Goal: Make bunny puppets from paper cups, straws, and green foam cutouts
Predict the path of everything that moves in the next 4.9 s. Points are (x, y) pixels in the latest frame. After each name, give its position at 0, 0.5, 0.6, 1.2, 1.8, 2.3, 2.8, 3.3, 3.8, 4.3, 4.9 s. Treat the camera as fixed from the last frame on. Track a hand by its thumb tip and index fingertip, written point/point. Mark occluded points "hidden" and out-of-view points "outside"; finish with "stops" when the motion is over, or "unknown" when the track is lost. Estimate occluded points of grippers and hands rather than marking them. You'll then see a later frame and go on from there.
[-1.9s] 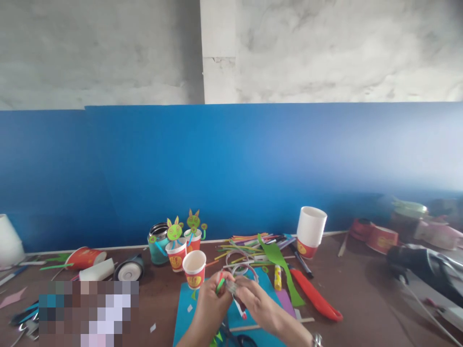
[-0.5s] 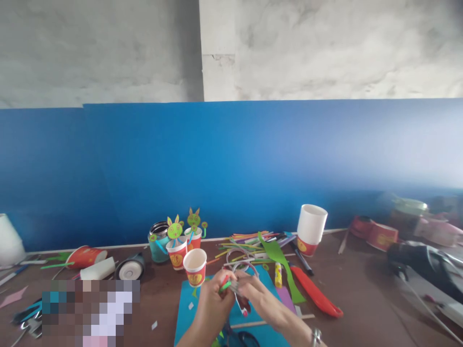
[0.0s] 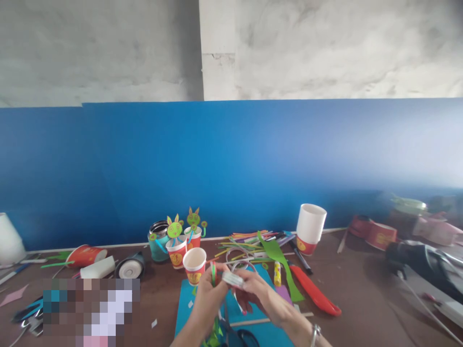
small clear tape roll: (233, 280) (236, 276) (238, 279) (239, 288) (236, 288) (236, 290) (239, 297) (235, 291) stops
left hand: (233, 278)/(230, 277) (229, 275)/(228, 277) (227, 278)/(227, 279) (227, 288)/(226, 291) (227, 285)/(229, 296) (231, 289)/(228, 296) (238, 297)/(233, 303) (233, 286)/(228, 293) (224, 284)/(226, 292) (230, 284)/(229, 294) (227, 285)/(228, 297)
right hand: (238, 284)/(238, 297) (243, 280)/(242, 284) (247, 281)/(241, 285) (253, 287)/(243, 293) (242, 293)/(238, 294) (237, 298)/(243, 294) (238, 311)/(243, 305) (236, 301)/(240, 297) (246, 285)/(242, 286) (239, 290)/(240, 293) (242, 287)/(238, 289)

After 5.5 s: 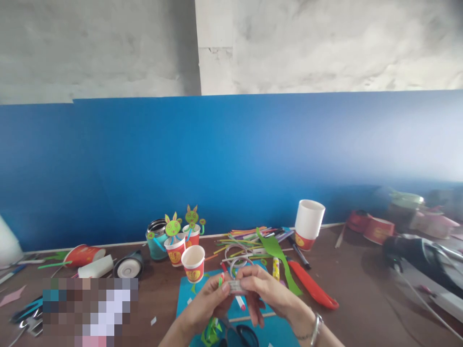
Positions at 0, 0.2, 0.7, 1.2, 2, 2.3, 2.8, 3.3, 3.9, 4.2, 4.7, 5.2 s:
left hand: (229, 283)/(228, 296) (229, 280)/(229, 292) (225, 278)/(223, 290) (235, 281)/(232, 294) (229, 280)/(229, 291) (233, 277)/(229, 289) (231, 284)/(228, 293) (231, 279)/(226, 293) (228, 275)/(222, 289) (225, 279)/(225, 291) (235, 277)/(230, 292) (234, 277)/(230, 291)

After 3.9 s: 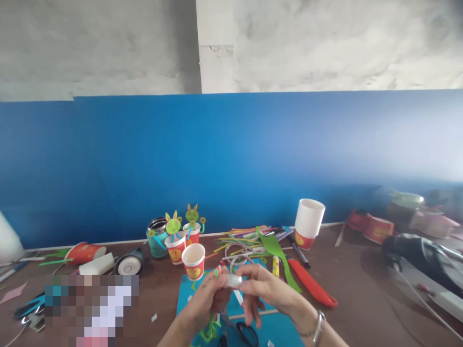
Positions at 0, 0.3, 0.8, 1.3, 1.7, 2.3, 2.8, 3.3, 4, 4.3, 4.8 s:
left hand: (228, 273)/(222, 287) (226, 276)/(225, 289) (235, 275)/(230, 290) (234, 274)/(230, 288) (235, 274)/(231, 290) (238, 280)/(234, 293) (232, 275)/(232, 292) (231, 274)/(232, 293) (234, 278)/(233, 296) (235, 279)/(236, 296) (233, 276)/(233, 293)
right hand: (236, 284)/(237, 290) (234, 288)/(237, 293) (233, 284)/(240, 292) (237, 282)/(239, 289) (245, 286)/(241, 293) (237, 285)/(238, 294) (244, 292)/(239, 295) (245, 291)/(239, 294) (243, 287)/(240, 296) (245, 287)/(242, 299) (244, 282)/(239, 293)

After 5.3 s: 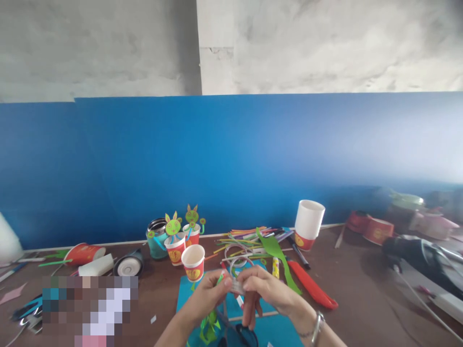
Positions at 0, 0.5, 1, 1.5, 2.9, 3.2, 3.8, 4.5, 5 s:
small clear tape roll: (237, 287) (238, 278) (245, 276) (243, 277) (247, 276) (247, 276) (248, 273) hidden hidden
green and red straws with green foam bunny: (213, 308) (212, 304) (217, 305) (219, 309) (209, 302) (214, 304) (211, 305) (213, 302) (223, 301)
left hand: (234, 278)/(234, 296) (231, 267)/(230, 269) (237, 280)/(235, 280) (228, 291)/(232, 290) (224, 261)/(221, 271) (242, 287)/(233, 268) (228, 267)/(223, 282) (229, 264)/(231, 271) (232, 269)/(237, 275)
right hand: (243, 287)/(240, 293) (236, 288)/(243, 291) (234, 284)/(244, 285) (231, 287)/(242, 287) (242, 278)/(235, 279) (240, 276)/(235, 280) (244, 275)/(236, 262) (260, 257)/(250, 260) (245, 261)/(245, 268)

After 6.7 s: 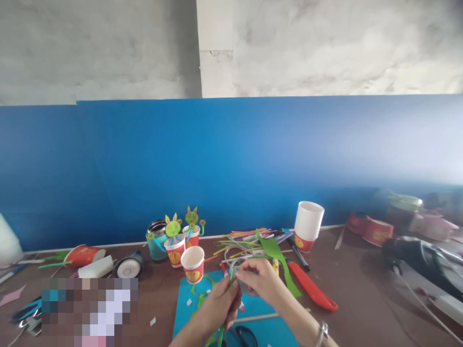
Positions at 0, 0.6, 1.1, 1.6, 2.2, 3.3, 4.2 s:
left hand: (242, 277)/(240, 295) (242, 277)/(243, 295) (227, 266)/(237, 295) (231, 270)/(235, 303) (238, 275)/(238, 270) (230, 268)/(230, 273) (237, 276)/(237, 269)
right hand: (235, 271)/(242, 280) (238, 273)/(240, 280) (239, 274)/(237, 278) (240, 284)/(227, 269) (241, 274)/(237, 275) (243, 279)/(231, 263) (242, 273)/(237, 270)

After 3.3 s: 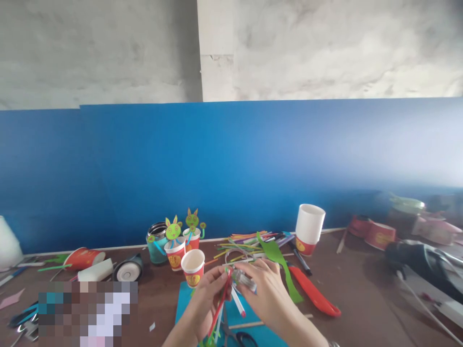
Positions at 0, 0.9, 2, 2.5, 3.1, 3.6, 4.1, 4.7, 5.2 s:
left hand: (230, 271)/(230, 276) (238, 279)/(238, 272) (233, 274)/(234, 282) (237, 276)/(237, 276) (233, 270)/(236, 274) (231, 269)/(233, 278) (230, 268)/(230, 280) (231, 269)/(230, 274) (232, 273)/(237, 271)
right hand: (243, 282)/(232, 266) (243, 276)/(237, 273) (242, 281)/(233, 265) (241, 280)/(235, 267) (239, 280)/(234, 266) (239, 279)/(234, 266) (236, 284)/(234, 274) (236, 276)/(236, 286) (238, 274)/(235, 282)

